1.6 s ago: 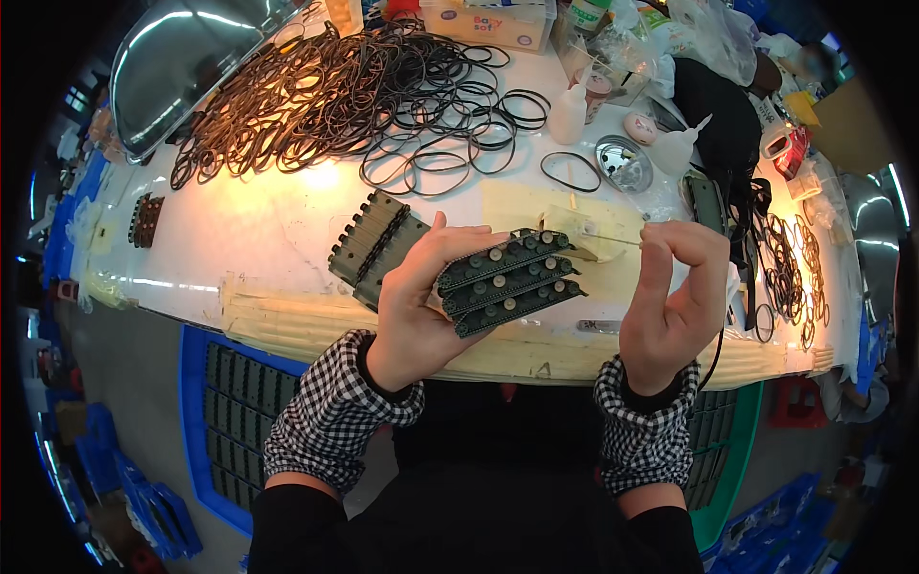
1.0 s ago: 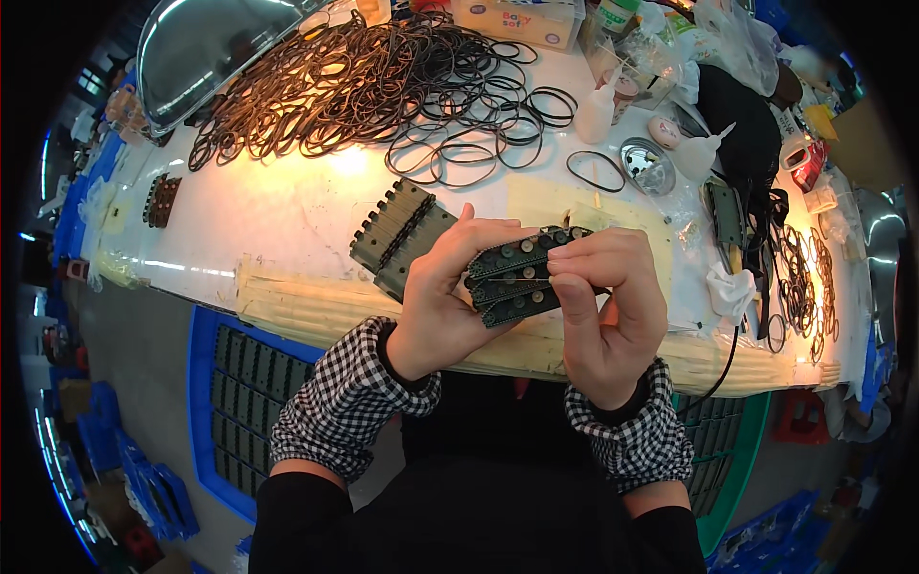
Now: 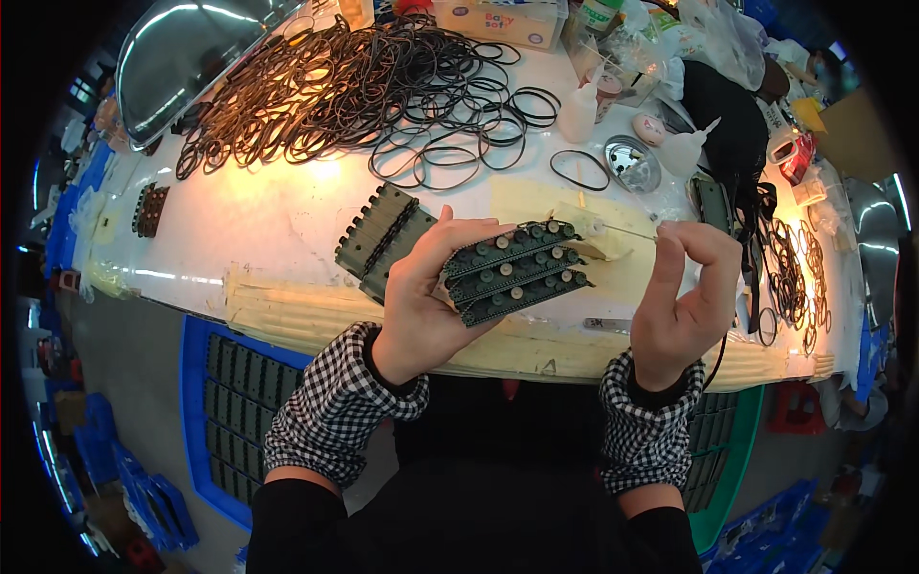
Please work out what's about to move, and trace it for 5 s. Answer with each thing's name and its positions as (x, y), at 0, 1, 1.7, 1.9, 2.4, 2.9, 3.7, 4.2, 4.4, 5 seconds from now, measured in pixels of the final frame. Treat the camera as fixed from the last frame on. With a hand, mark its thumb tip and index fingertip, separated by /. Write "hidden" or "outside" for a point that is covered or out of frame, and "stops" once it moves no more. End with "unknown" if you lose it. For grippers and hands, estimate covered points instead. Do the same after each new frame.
stack of green toy tank chassis: (514, 273) (516, 273) (526, 293) (521, 294) (518, 296) (533, 315) (523, 315) (538, 317) (537, 315) (524, 314)
thin metal glue needle: (629, 232) (622, 232) hidden hidden hidden (607, 229) (610, 227) (612, 225) (617, 229) (623, 233)
left hand: (513, 302)/(504, 233) (515, 304)/(506, 235) (524, 317)/(528, 251) (524, 317)/(526, 253) (526, 320)/(524, 253) (520, 345)/(538, 278) (526, 340)/(535, 275) (523, 345)/(542, 279) (523, 344)/(542, 278) (531, 345)/(538, 280)
right hand: (648, 234)/(655, 240) (648, 231)/(651, 235) (545, 263)/(559, 258) (523, 261)/(541, 256) (533, 257)/(548, 255) (632, 218)/(645, 222) (522, 296)/(539, 287) (630, 217)/(642, 220) (632, 230)/(645, 234) unknown

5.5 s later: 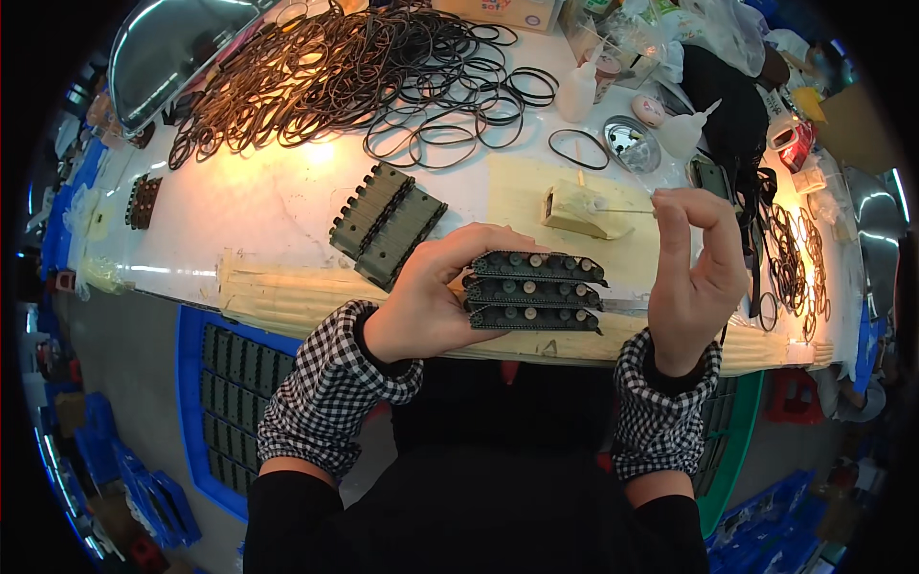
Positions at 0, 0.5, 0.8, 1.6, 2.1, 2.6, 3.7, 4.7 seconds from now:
stack of green toy tank chassis: (534, 291) (527, 292) (522, 294) (566, 261) (526, 259) (546, 295) (504, 224) (513, 253)
thin metal glue needle: (626, 211) (600, 205) (610, 203) (610, 203) (610, 203) (610, 203) (610, 203) (622, 211)
left hand: (517, 322)/(536, 251) (515, 321)/(535, 253) (510, 326)/(528, 255) (553, 347)/(522, 215) (535, 317)/(495, 234) (528, 322)/(550, 169) (503, 269)/(483, 180) (500, 285)/(498, 214)
right hand: (648, 207)/(653, 208) (610, 199)/(622, 197) (599, 255)/(624, 174) (538, 328)/(620, 199) (530, 351)/(587, 217) (570, 323)/(566, 241) (623, 246)/(666, 168) (663, 193)/(644, 188)

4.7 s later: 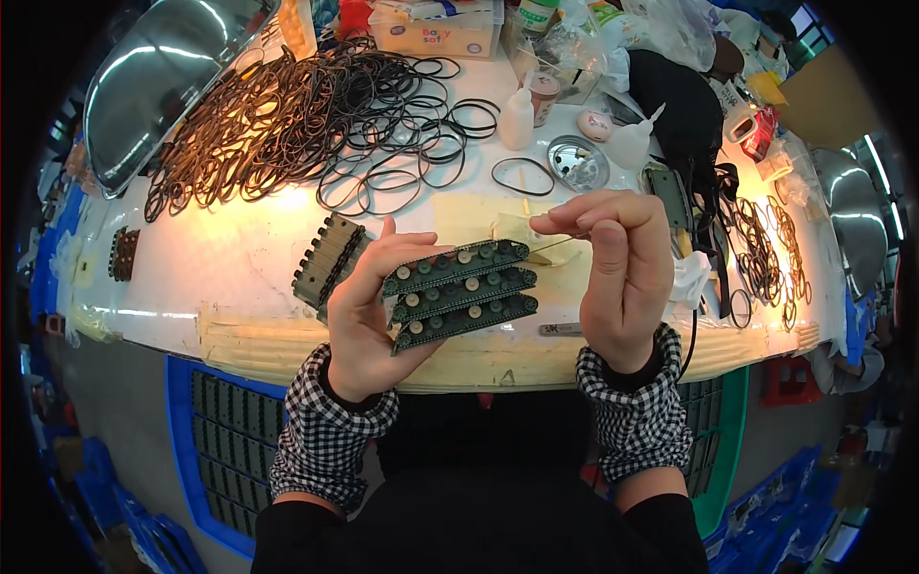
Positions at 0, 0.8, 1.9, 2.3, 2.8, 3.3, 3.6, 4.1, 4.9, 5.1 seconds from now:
thin metal glue needle: (554, 244) (545, 233) (564, 237) (554, 247) (564, 231) (548, 262) (554, 229) (550, 234) (552, 226) (551, 247)
right hand: (597, 219)/(578, 216) (565, 213)/(570, 213) (601, 213)/(596, 223) (584, 221)/(577, 231) (589, 215)/(594, 224) (575, 227)/(575, 241) (571, 212)/(582, 217) (588, 215)/(573, 219) (579, 211)/(586, 223) (591, 224)/(576, 226)

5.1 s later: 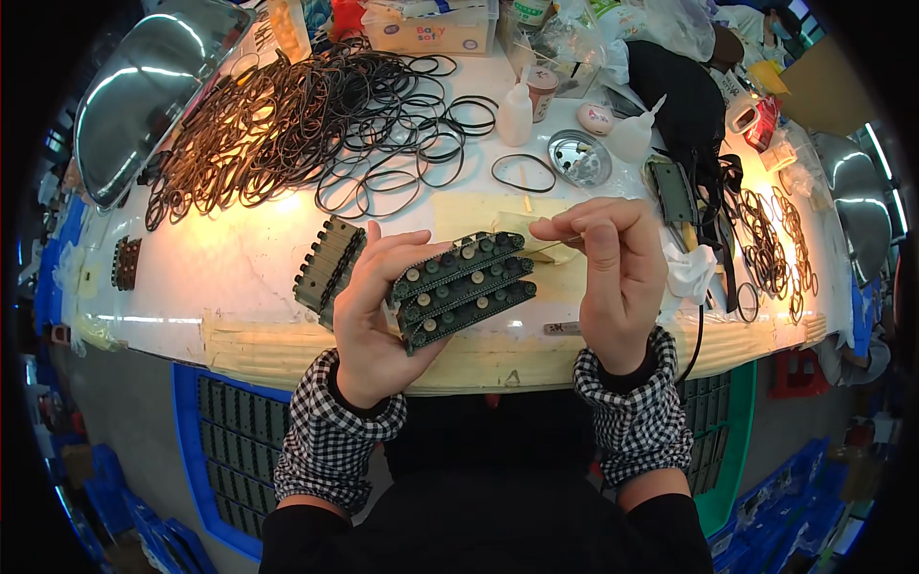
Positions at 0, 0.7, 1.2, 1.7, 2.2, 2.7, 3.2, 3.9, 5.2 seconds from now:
thin metal glue needle: (551, 245) (554, 225) (537, 253) (539, 255) (555, 239) (513, 243) (547, 229) hidden (545, 264)
left hand: (456, 314)/(440, 256) (453, 312)/(439, 254) (444, 307)/(423, 239) (441, 310)/(426, 249) (459, 316)/(445, 256) (469, 318)/(457, 261) (460, 311)/(447, 256) (462, 313)/(449, 257) (452, 311)/(438, 252)
right hand: (591, 221)/(577, 223) (578, 209)/(583, 212) (570, 234)/(562, 238) (576, 230)/(568, 238) (581, 218)/(581, 223) (547, 219)/(537, 221) (574, 215)/(587, 216) (545, 238)/(539, 236) (561, 243)/(566, 244)

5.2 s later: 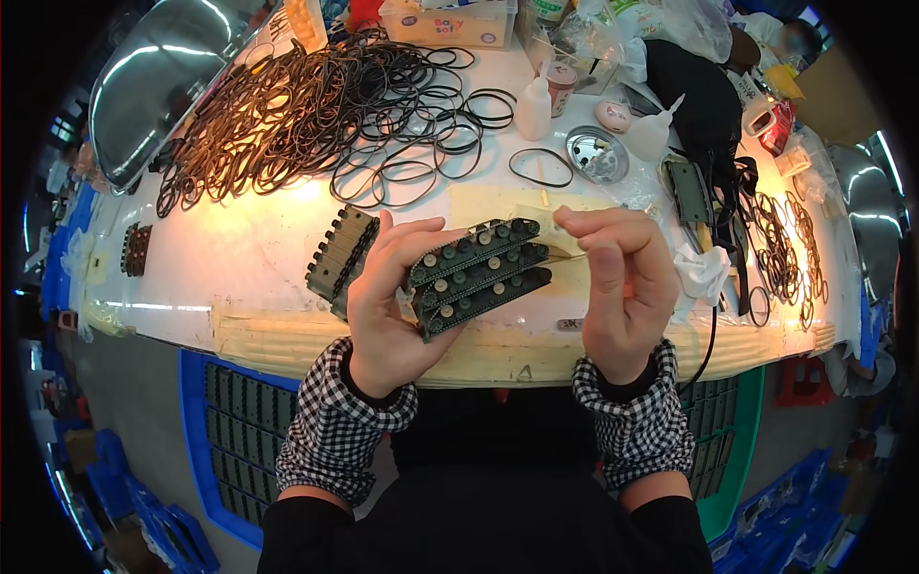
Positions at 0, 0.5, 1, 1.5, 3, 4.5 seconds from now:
stack of green toy tank chassis: (477, 276) (485, 283) (490, 289) (483, 280) (481, 274) (487, 287)
thin metal glue needle: (564, 258) (572, 240) (567, 233) (563, 228) hidden hidden
left hand: (467, 303)/(456, 242) (481, 307)/(473, 248) (489, 312)/(483, 258) (480, 305)/(470, 246) (477, 302)/(463, 242) (493, 315)/(483, 253)
right hand: (581, 238)/(586, 239) (589, 222)/(595, 224) (536, 228)/(537, 233) (590, 208)/(601, 213) (543, 260)/(552, 260) (518, 234)/(522, 238)

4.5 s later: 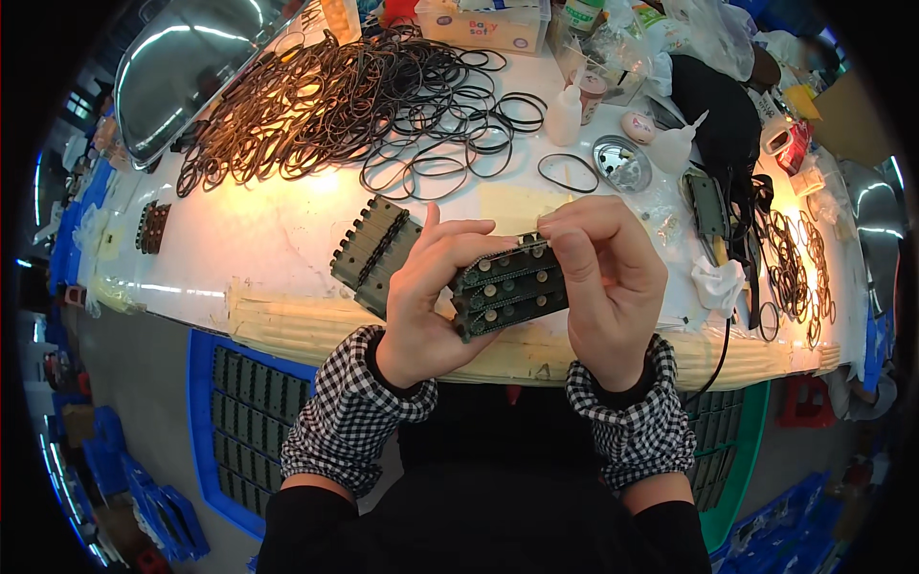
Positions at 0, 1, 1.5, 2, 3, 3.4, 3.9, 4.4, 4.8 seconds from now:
stack of green toy tank chassis: (514, 284) (510, 285) (511, 285) (508, 269) (507, 269) (506, 268) (504, 273) (511, 268) (499, 262)
left hand: (517, 312)/(513, 250) (513, 310)/(510, 246) (512, 309)/(509, 248) (499, 300)/(488, 237) unknown
right hand: (551, 232)/(554, 237) (538, 255)/(548, 255) (543, 252)/(552, 252) (621, 208)/(632, 214) (523, 264)/(535, 264) (538, 254)/(550, 253) (526, 251)/(539, 253) (634, 222)/(635, 226) (605, 218)/(617, 206)

